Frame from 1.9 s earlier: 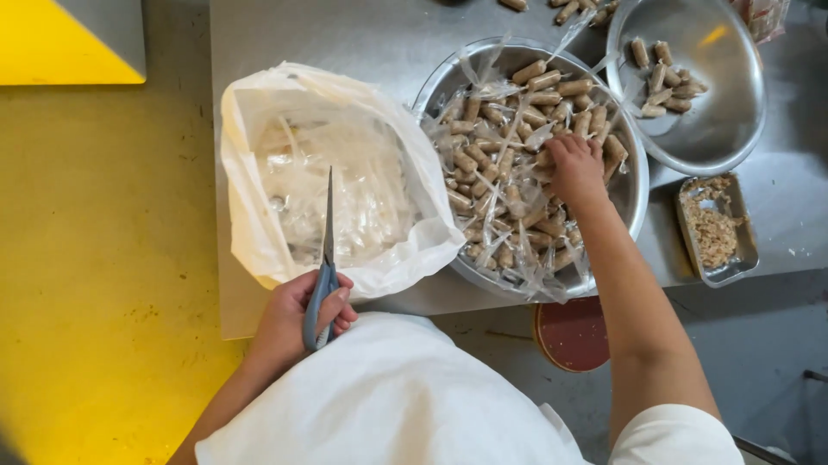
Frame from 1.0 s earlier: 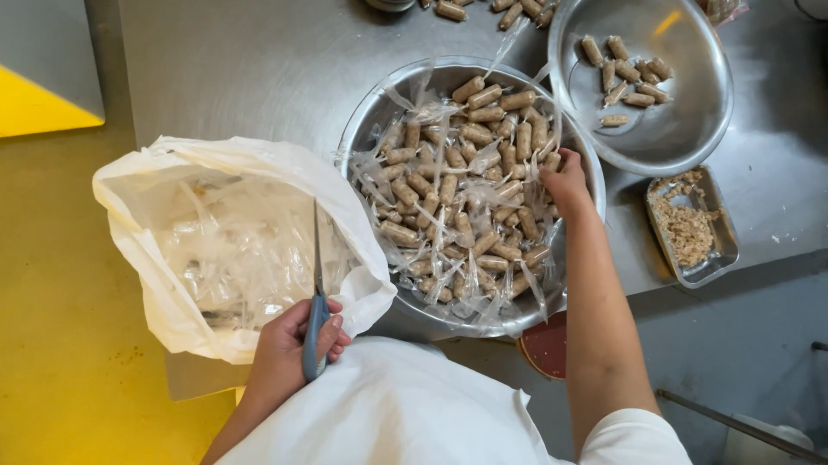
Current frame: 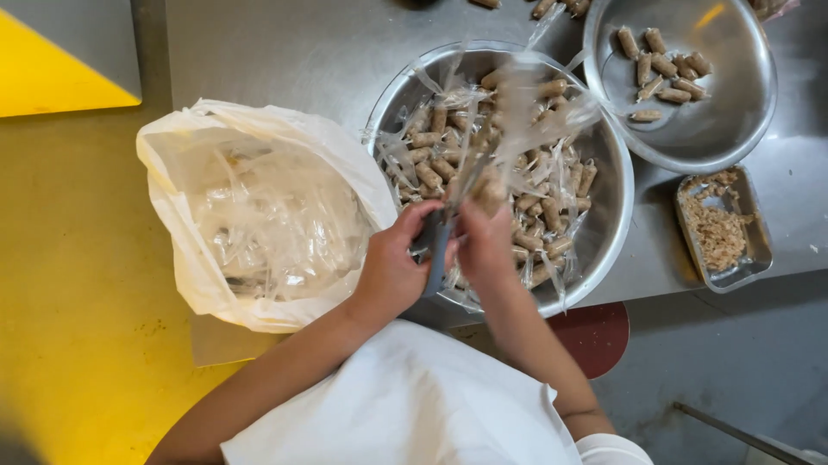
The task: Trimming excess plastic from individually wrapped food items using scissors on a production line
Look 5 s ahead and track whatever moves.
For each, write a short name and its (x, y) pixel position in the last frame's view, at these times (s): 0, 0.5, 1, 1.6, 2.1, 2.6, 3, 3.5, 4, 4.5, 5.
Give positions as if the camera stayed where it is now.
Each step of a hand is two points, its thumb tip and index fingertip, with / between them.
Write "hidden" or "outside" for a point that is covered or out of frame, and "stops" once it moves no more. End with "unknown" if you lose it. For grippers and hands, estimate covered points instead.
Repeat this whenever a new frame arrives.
blue-grey handled scissors: (449, 217) (398, 249) (395, 249) (401, 239) (375, 269) (276, 317) (251, 327) (255, 329) (255, 334) (265, 333) (257, 317)
bunch of small wrapped sausages: (486, 194) (580, 110) (602, 114) (560, 122) (515, 128) (344, 236) (303, 248) (317, 241) (322, 254) (322, 244) (336, 254)
left hand: (451, 249)/(440, 208) (415, 278)/(404, 241) (408, 274)/(398, 240) (410, 275)/(402, 240) (382, 309)/(374, 272) (277, 366)/(269, 344) (252, 366)/(250, 365) (257, 374)/(252, 370) (252, 378)/(256, 374) (262, 381)/(266, 362) (256, 356)/(265, 344)
right hand: (476, 175)/(479, 173) (559, 118)/(585, 128) (587, 113)/(606, 109) (545, 132)/(579, 124) (480, 166)/(498, 126) (347, 282)/(332, 244) (307, 289)/(304, 258) (321, 281)/(332, 254) (325, 293)/(336, 267) (324, 281)/(340, 258) (340, 284)/(354, 259)

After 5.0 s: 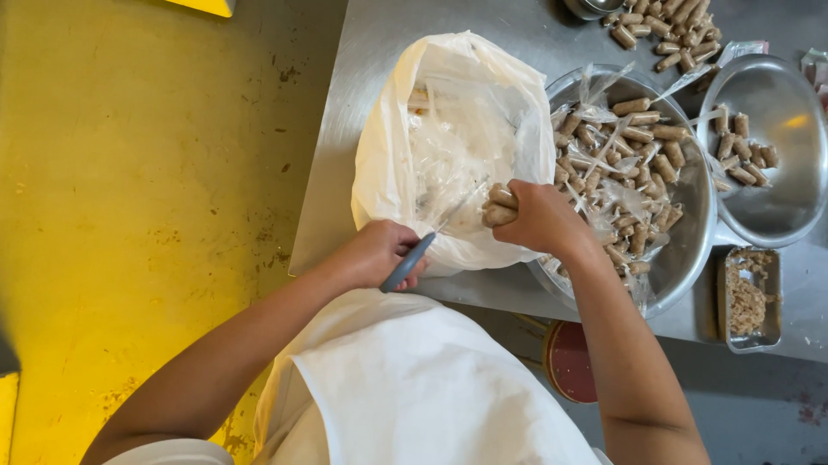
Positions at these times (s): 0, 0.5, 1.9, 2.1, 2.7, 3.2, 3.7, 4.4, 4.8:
blue-grey handled scissors: (431, 236) (514, 265) (485, 240) (485, 241) (479, 241) (480, 239) (486, 229) (439, 202) (474, 199)
bunch of small wrapped sausages: (502, 205) (597, 119) (562, 149) (562, 152) (563, 151) (558, 159) (546, 166) outside (776, 154)
left hand: (427, 269)/(424, 263) (516, 303)/(514, 311) (493, 273)/(484, 280) (495, 273)/(488, 281) (490, 275)/(481, 282) (488, 272)/(487, 276) (490, 262)/(490, 265) (452, 228)/(455, 234) (488, 225)/(489, 230)
right hand: (503, 232)/(512, 215) (623, 118)/(593, 96) (578, 144)/(557, 135) (576, 148)/(555, 144) (581, 148)/(568, 142) (582, 154)/(574, 144) (575, 158)/(569, 147) (789, 150)/(810, 144) (668, 172)/(671, 161)

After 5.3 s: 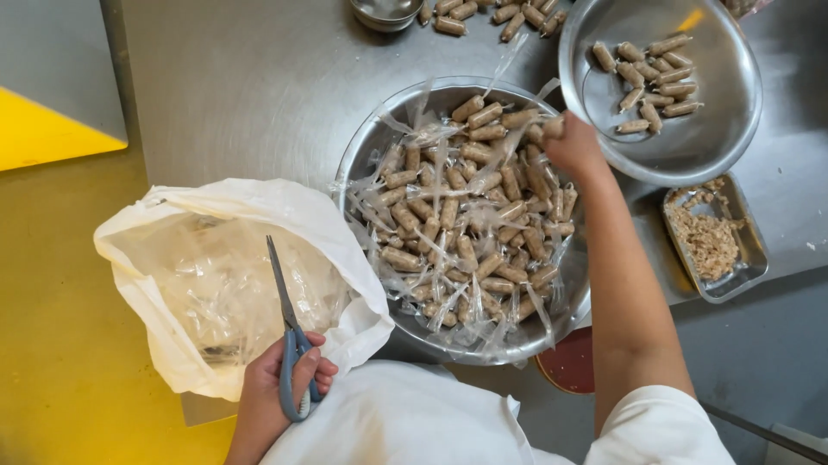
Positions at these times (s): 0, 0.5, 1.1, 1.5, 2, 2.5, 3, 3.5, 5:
blue-grey handled scissors: (291, 328) (308, 322) (338, 325) (343, 325) (330, 334) (316, 339) (310, 373) (248, 385) (245, 388)
bunch of small wrapped sausages: (552, 129) (535, 162) (522, 179) (549, 186) (530, 185) (519, 134) (389, 250) (315, 293) (305, 286)
left hand: (317, 347)/(324, 344) (333, 345)/(339, 342) (360, 346)/(365, 339) (366, 346)/(370, 339) (355, 352)/(358, 346) (343, 361)/(343, 350) (315, 419)/(305, 387) (259, 432)/(255, 429) (244, 436)/(257, 413)
right hand: (549, 144)/(553, 138) (523, 190)/(539, 164) (505, 198)/(508, 182) (527, 203)/(524, 188) (516, 212)/(505, 180) (528, 148)/(531, 126) (383, 286)/(373, 241) (325, 327)/(312, 290) (312, 306)/(311, 274)

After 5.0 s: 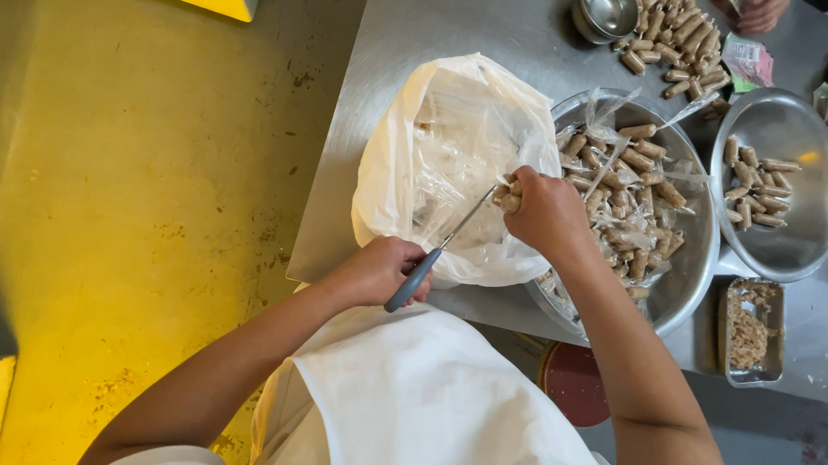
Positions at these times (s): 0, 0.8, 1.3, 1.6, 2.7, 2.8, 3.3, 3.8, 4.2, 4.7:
blue-grey handled scissors: (437, 251) (494, 266) (487, 256) (480, 248) (477, 245) (476, 255) (476, 262) (457, 243) (463, 230) (502, 222)
bunch of small wrapped sausages: (510, 195) (582, 142) (565, 153) (557, 159) (553, 179) (556, 177) (557, 181) (644, 188) (811, 190) (826, 178)
left hand: (427, 287)/(429, 277) (498, 304)/(496, 310) (494, 293)/(491, 297) (487, 283)/(480, 288) (487, 281)/(482, 287) (485, 287)/(479, 295) (481, 291)/(477, 297) (468, 269)/(464, 279) (476, 257)/(472, 269) (515, 246)/(511, 254)
right hand: (511, 213)/(515, 188) (583, 135)/(572, 115) (560, 148)/(560, 129) (551, 153)/(551, 139) (549, 165)/(553, 157) (550, 166)/(555, 159) (554, 167)/(552, 163) (657, 173)/(651, 176) (691, 193)/(695, 175) (667, 180)/(676, 179)

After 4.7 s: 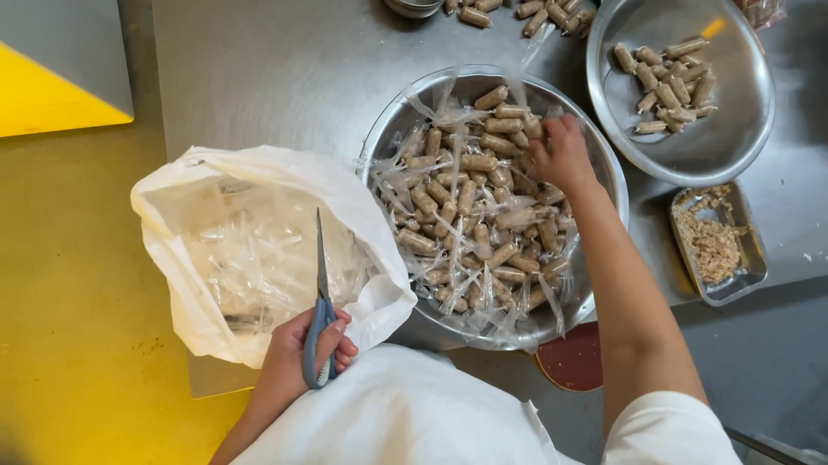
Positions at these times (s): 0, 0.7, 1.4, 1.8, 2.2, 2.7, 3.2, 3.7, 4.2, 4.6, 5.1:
blue-grey handled scissors: (322, 300) (340, 292) (339, 293) (342, 288) (341, 322) (282, 368) (275, 388) (268, 382) (284, 365) (247, 379) (305, 390)
bunch of small wrapped sausages: (536, 132) (543, 131) (510, 152) (500, 126) (485, 143) (339, 293) (313, 314) (329, 298) (346, 278) (337, 253) (354, 229)
left hand: (343, 320)/(349, 326) (359, 315)/(363, 315) (359, 312)/(363, 312) (360, 309)/(363, 310) (355, 356)/(352, 333) (287, 417)/(283, 403) (280, 439)/(277, 431) (277, 429)/(276, 427) (285, 410)/(290, 395) (257, 430)/(277, 417) (315, 436)/(336, 437)
right hand: (534, 144)/(542, 140) (529, 161)/(566, 123) (499, 173)/(511, 144) (487, 142)/(510, 121) (466, 172)/(485, 144) (355, 306)/(347, 259) (338, 324)/(329, 285) (358, 310)/(349, 277) (381, 283)/(369, 260) (328, 271)/(338, 239) (353, 224)/(347, 209)

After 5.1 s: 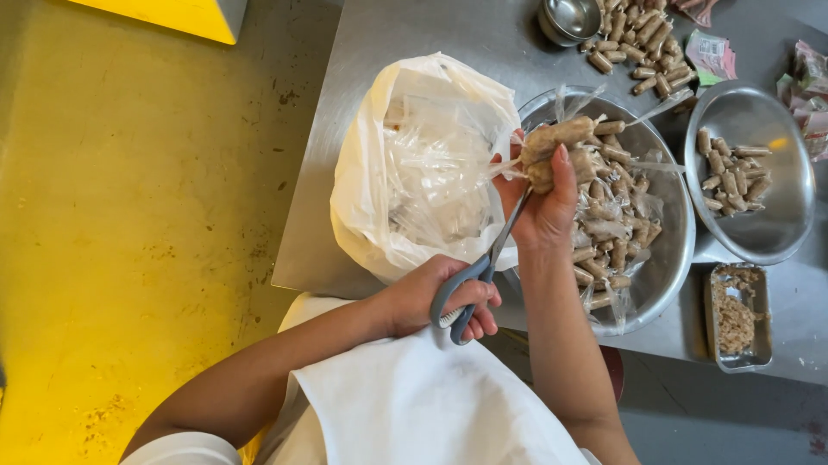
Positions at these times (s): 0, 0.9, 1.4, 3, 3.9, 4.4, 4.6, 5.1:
blue-grey handled scissors: (489, 260) (471, 249) (469, 246) (451, 229) (498, 212) (500, 208) (495, 211) (501, 226)
bunch of small wrapped sausages: (556, 152) (538, 158) (540, 160) (776, 156) (770, 147) (770, 147) (770, 147) hidden
bunch of small wrapped sausages: hidden hidden hidden hidden (609, 146) (592, 155) (590, 164) (740, 167)
left hand: (495, 295)/(496, 308) (480, 285)/(475, 290) (477, 277)/(472, 284) (463, 254)/(461, 266) (513, 229)/(509, 239) (515, 229)/(510, 237) (511, 231)/(504, 240) (516, 249)/(507, 251)
right hand: (560, 147)/(543, 140) (540, 147)/(528, 145) (537, 148)/(535, 146) (646, 165)/(645, 165) (608, 158)/(616, 139) (590, 171)/(599, 145) (591, 182)/(598, 162) (706, 164)/(721, 151)

